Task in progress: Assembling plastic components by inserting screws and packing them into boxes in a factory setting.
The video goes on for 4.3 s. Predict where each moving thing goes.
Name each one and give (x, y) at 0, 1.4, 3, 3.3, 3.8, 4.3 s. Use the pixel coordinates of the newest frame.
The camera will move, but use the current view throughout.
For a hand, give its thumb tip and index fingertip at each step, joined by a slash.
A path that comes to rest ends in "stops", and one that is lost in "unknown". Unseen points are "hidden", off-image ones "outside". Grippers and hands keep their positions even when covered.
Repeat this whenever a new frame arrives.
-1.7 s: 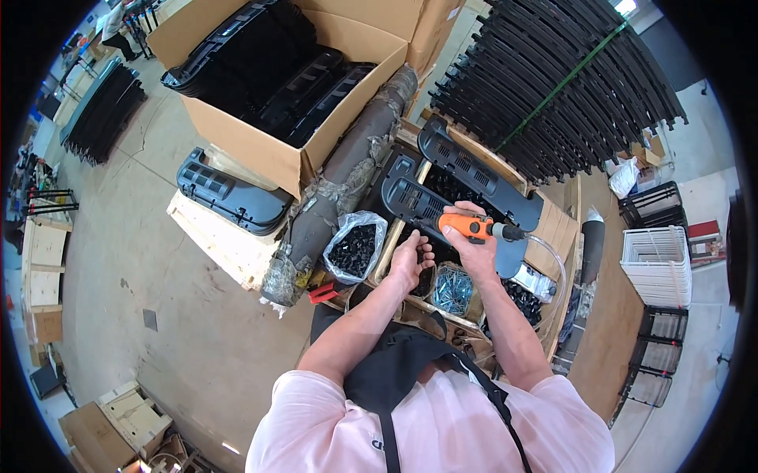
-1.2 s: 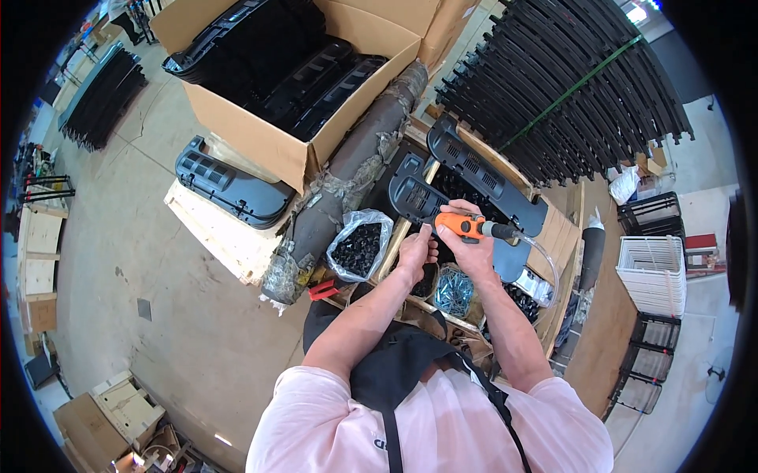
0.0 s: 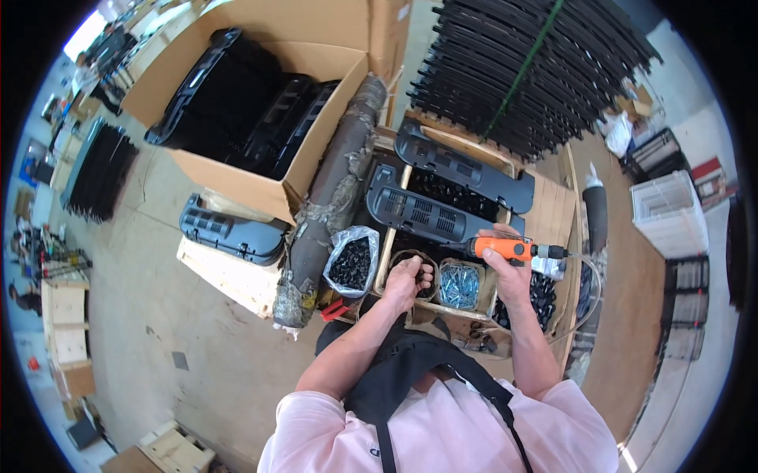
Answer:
orange electric screwdriver: (505, 248) (544, 276) (587, 334) (594, 320) stops
dark gray vented plastic panel: (445, 222) (445, 222) (445, 222) (445, 222) (452, 219) (459, 197)
dark gray vented plastic panel: (464, 169) (464, 169) (457, 227) (438, 284) (435, 270) (441, 239)
left hand: (415, 254)/(424, 263) (440, 248)/(443, 256) (433, 230)/(434, 248) (415, 292)/(414, 307) (418, 280)/(420, 291) (425, 248)/(427, 259)
right hand: (486, 252)/(495, 226) (532, 272)/(546, 255) (585, 333)/(592, 315) (593, 319)/(598, 298) (590, 319)/(595, 298) (588, 315)/(592, 296)

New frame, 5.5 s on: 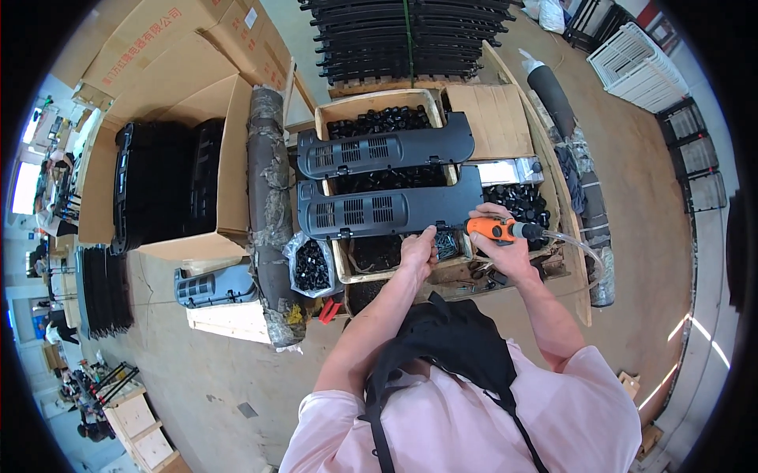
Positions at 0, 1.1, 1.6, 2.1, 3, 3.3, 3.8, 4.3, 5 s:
orange electric screwdriver: (494, 229) (509, 221) (505, 230) (496, 245) (483, 258) (478, 260) (486, 240) (472, 230) (465, 215)
left hand: (434, 225)/(431, 237) (427, 241)/(435, 241) (416, 240)/(427, 246) (415, 235)/(427, 246) (426, 234)/(434, 245) (425, 231)/(438, 240) (417, 237)/(429, 241) (411, 230)/(421, 236) (410, 230)/(422, 238)
right hand: (476, 237)/(482, 210) (491, 231)/(495, 200) (491, 237)/(493, 209) (479, 252)/(486, 222) (464, 265)/(475, 234) (455, 267)/(467, 236) (463, 244)/(476, 217) (453, 236)/(461, 212) (447, 230)/(451, 198)

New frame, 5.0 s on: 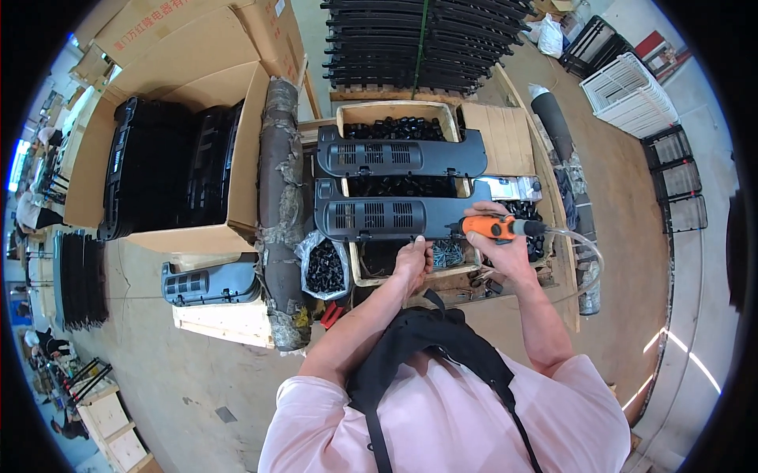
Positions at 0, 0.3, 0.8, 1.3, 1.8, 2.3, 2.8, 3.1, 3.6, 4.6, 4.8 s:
orange electric screwdriver: (489, 226) (491, 231) (457, 239) (450, 238) (423, 227) (403, 234) (395, 236) (414, 221) (445, 231) stops
left hand: (421, 237)/(433, 246) (415, 244)/(425, 249) (392, 242)/(404, 243) (388, 242)/(403, 242) (368, 234)/(390, 243) (370, 229)/(391, 241) (372, 229)/(393, 237) (370, 228)/(390, 239) (392, 243)/(398, 243) (378, 237)/(389, 238) (382, 237)/(393, 238)
right hand: (472, 238)/(477, 209) (472, 240)/(479, 211) (441, 250)/(444, 219) (431, 248)/(434, 219) (405, 239)/(408, 211) (388, 246)/(386, 219) (383, 249)/(377, 226) (393, 240)/(388, 208) (428, 243)/(429, 211) stops

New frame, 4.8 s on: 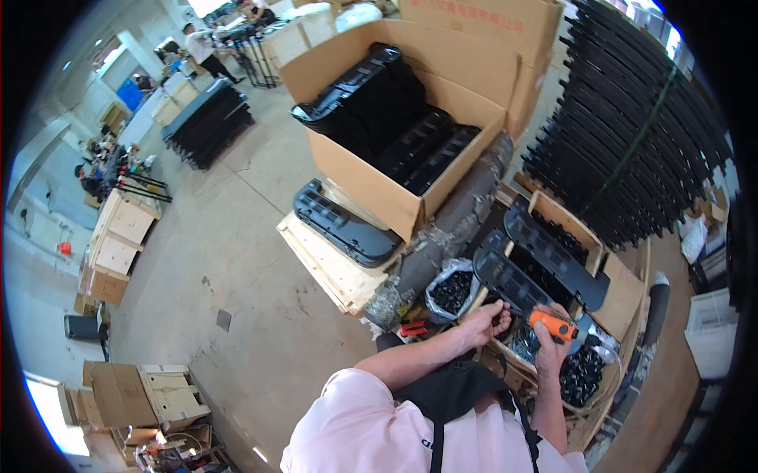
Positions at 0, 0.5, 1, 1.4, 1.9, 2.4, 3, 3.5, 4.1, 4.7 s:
orange electric screwdriver: (553, 325) (548, 324) (535, 299) (525, 295) (513, 285) (561, 322) (525, 410) (499, 384) (505, 380) (505, 380)
dark gray vented plastic panel: (526, 294) (526, 294) (526, 294) (526, 294) (526, 294) (526, 294) (526, 294) (522, 295) (555, 260) (554, 265)
left hand: (499, 300)/(505, 306) (496, 304)/(506, 308) (494, 297)/(502, 308) (501, 294)/(506, 308) (498, 293)/(506, 310) (499, 306)/(500, 308) (497, 314)/(495, 312) (503, 310)/(534, 277) (534, 271)/(562, 240) (541, 284)/(567, 253)
right hand: (537, 325)/(552, 305) (534, 324)/(548, 305) (518, 299)/(533, 280) (509, 297)/(522, 278) (498, 292)/(506, 274) (544, 326)/(561, 304) (519, 403)/(522, 400) (498, 377)/(492, 375) (489, 386)/(483, 384) (514, 392)/(511, 387)

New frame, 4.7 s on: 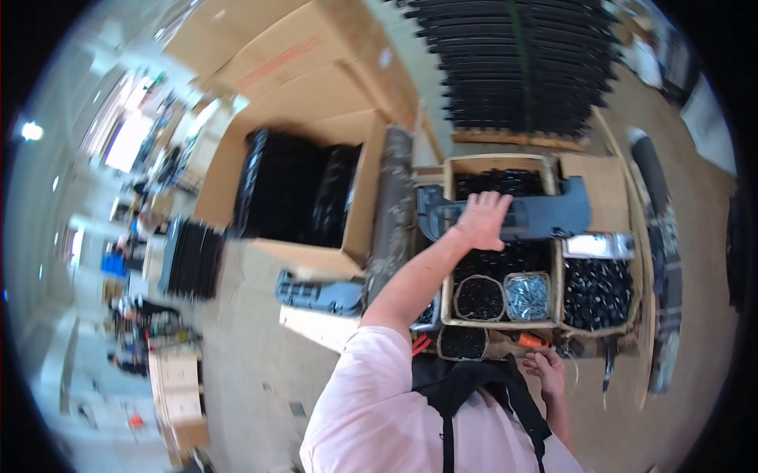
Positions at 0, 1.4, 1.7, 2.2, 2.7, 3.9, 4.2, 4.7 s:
dark gray vented plastic panel: (506, 216) (316, 327) (303, 307) (322, 297) (319, 287) stops
dark gray vented plastic panel: hidden (316, 199) (316, 199) (316, 199) (316, 199) (331, 194) (318, 180) (415, 259)
dark gray vented plastic panel: hidden hidden hidden hidden hidden hidden (313, 181) (407, 258)
left hand: (500, 244)/(507, 198) (308, 351)/(294, 315) (291, 326)/(293, 295) (309, 315)/(315, 283) (294, 230)/(291, 226) (336, 201)/(317, 193) (317, 189)/(319, 183) (376, 333)/(407, 292)
right hand: (538, 355)/(535, 350) (382, 359)/(385, 350) (370, 359)/(374, 349) (380, 365)/(388, 355) (382, 358)/(389, 347) (410, 354)/(419, 346) (407, 354)/(416, 343) (373, 309)/(438, 254)

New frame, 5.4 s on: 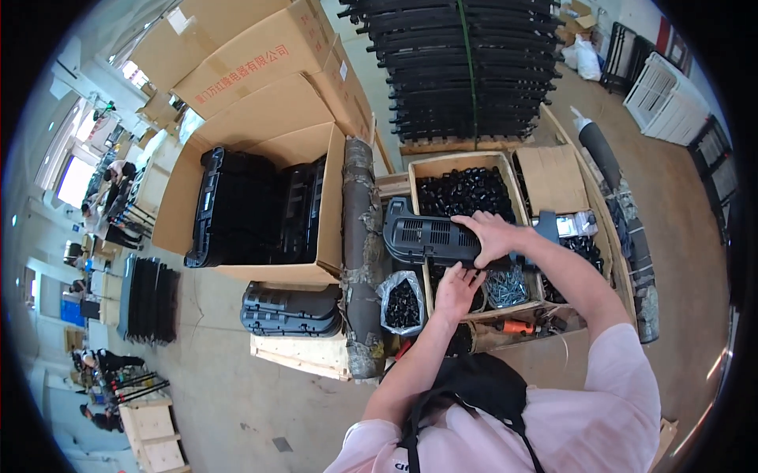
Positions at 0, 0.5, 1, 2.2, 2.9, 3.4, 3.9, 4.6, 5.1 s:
dark gray vented plastic panel: (471, 240) (464, 188) (460, 187) (466, 188) stops
handful of small black clips: hidden hidden hidden hidden hidden (441, 306) hidden hidden (464, 283)
left hand: (459, 262)/(465, 257) (460, 261)/(464, 258) (452, 260)/(456, 257) (466, 248)/(467, 245) (457, 277)/(456, 278) (437, 288)/(447, 288) (455, 265)/(439, 257) (458, 268)/(451, 252) (469, 285)/(467, 281)
right hand: (482, 265)/(456, 219) (477, 209)/(446, 177) (476, 212)/(465, 182) (518, 319)/(515, 308) (493, 306)/(492, 298) (491, 288)/(488, 283) (499, 287)/(496, 283) (511, 266)/(496, 273) (504, 278)/(493, 276)

